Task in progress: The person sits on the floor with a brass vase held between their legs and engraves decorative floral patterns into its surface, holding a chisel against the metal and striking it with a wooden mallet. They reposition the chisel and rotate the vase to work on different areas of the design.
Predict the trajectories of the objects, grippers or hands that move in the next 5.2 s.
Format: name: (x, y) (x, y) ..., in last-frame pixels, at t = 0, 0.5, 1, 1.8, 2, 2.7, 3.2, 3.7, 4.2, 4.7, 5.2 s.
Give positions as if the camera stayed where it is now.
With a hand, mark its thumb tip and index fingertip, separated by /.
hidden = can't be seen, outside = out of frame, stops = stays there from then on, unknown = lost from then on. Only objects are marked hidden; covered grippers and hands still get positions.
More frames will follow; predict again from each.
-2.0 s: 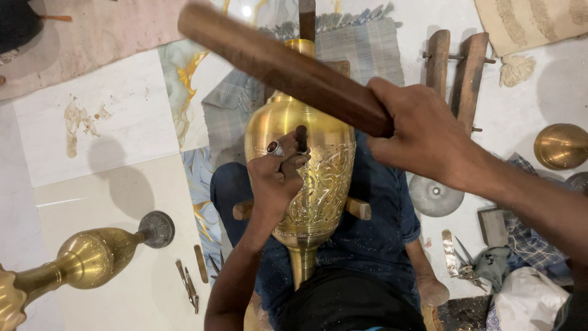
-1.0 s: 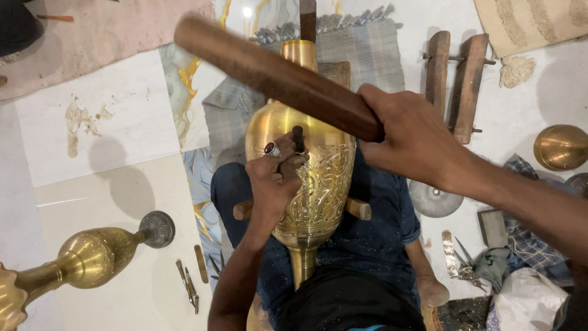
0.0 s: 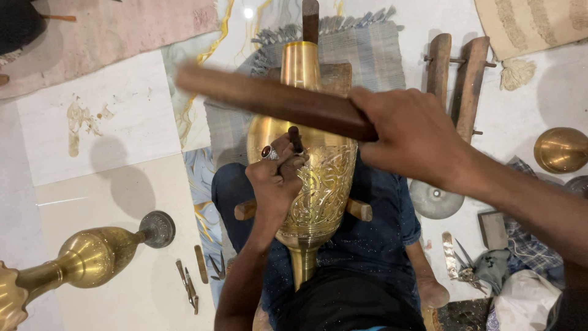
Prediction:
wooden mallet stick: (280, 102) (289, 132) (289, 126) (390, 93) (392, 125) (273, 98) (265, 102) (269, 116) (274, 115) (276, 125) (277, 126)
small dark metal chisel: (296, 140) (296, 153) (297, 150) (271, 134) (282, 133) (284, 143) (282, 140) (284, 142) (285, 142) (288, 147) (289, 148)
left hand: (291, 161)/(297, 144) (285, 163)/(295, 145) (291, 165)/(293, 146) (287, 152)/(276, 128) (288, 152)/(283, 130) (294, 158)/(294, 142) (289, 158)/(295, 141) (288, 155)/(296, 144) (289, 154)/(297, 145) (289, 156)/(296, 147) (284, 157)/(294, 143)
right hand: (368, 142)/(363, 120) (371, 143)/(355, 115) (366, 140)/(348, 110) (368, 148)/(377, 141) (378, 179)/(385, 169) (366, 139)/(355, 121) (360, 125)/(351, 95) (359, 120)/(347, 104) (360, 119)/(344, 97) (357, 128)/(347, 108) (351, 131)/(343, 113)

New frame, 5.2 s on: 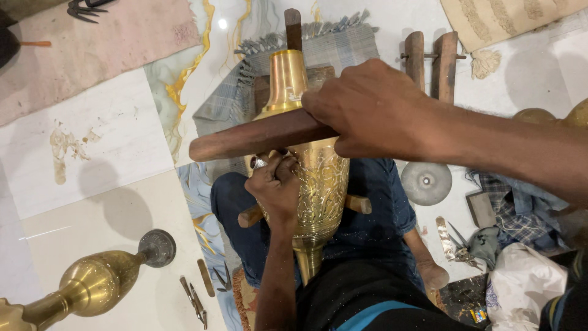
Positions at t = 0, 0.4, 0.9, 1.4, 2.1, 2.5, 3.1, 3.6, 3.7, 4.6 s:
wooden mallet stick: (271, 132) (243, 117) (238, 122) (245, 117) (234, 112) (257, 129) (254, 123) (257, 127) (236, 114) (251, 92)
small dark metal chisel: (282, 153) (276, 145) (280, 148) (276, 145) (276, 145) (278, 149) (275, 147) (278, 147) (273, 144) (252, 149)
left hand: (279, 162)/(286, 147) (282, 158)/(287, 148) (284, 161)/(285, 145) (283, 162)/(288, 147) (287, 167)/(283, 147) (278, 160)/(285, 144) (283, 160)/(286, 146) (279, 160)/(283, 143) (283, 158)/(283, 141) (277, 156)/(257, 140)
right hand: (342, 130)/(333, 113) (334, 132)/(322, 111) (336, 138)/(324, 116) (337, 134)/(325, 116) (331, 137)/(321, 109) (340, 133)/(326, 112) (336, 131)/(321, 106) (342, 127)/(330, 112) (331, 131)/(317, 107) (346, 132)/(333, 107)

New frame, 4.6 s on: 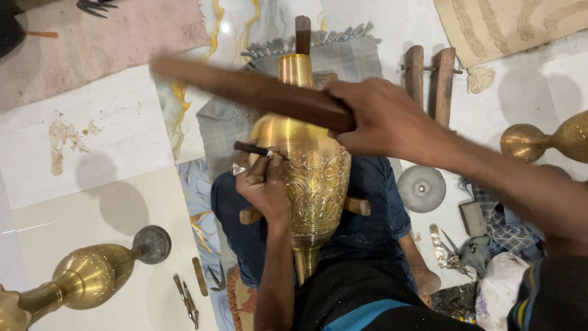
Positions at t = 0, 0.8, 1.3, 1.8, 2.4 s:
wooden mallet stick: (257, 93) (290, 105) (284, 126) (267, 114) (277, 116)
small dark metal chisel: (254, 149) (288, 143) (292, 148) (288, 142) (289, 140)
left hand: (278, 157)/(259, 140) (291, 159)/(289, 145) (291, 158)/(294, 146) (287, 159)/(294, 144) (289, 158)/(294, 140)
right hand: (347, 136)/(336, 111) (372, 154)/(364, 136) (359, 136)/(341, 111) (352, 130)/(340, 114) (356, 132)/(347, 121)

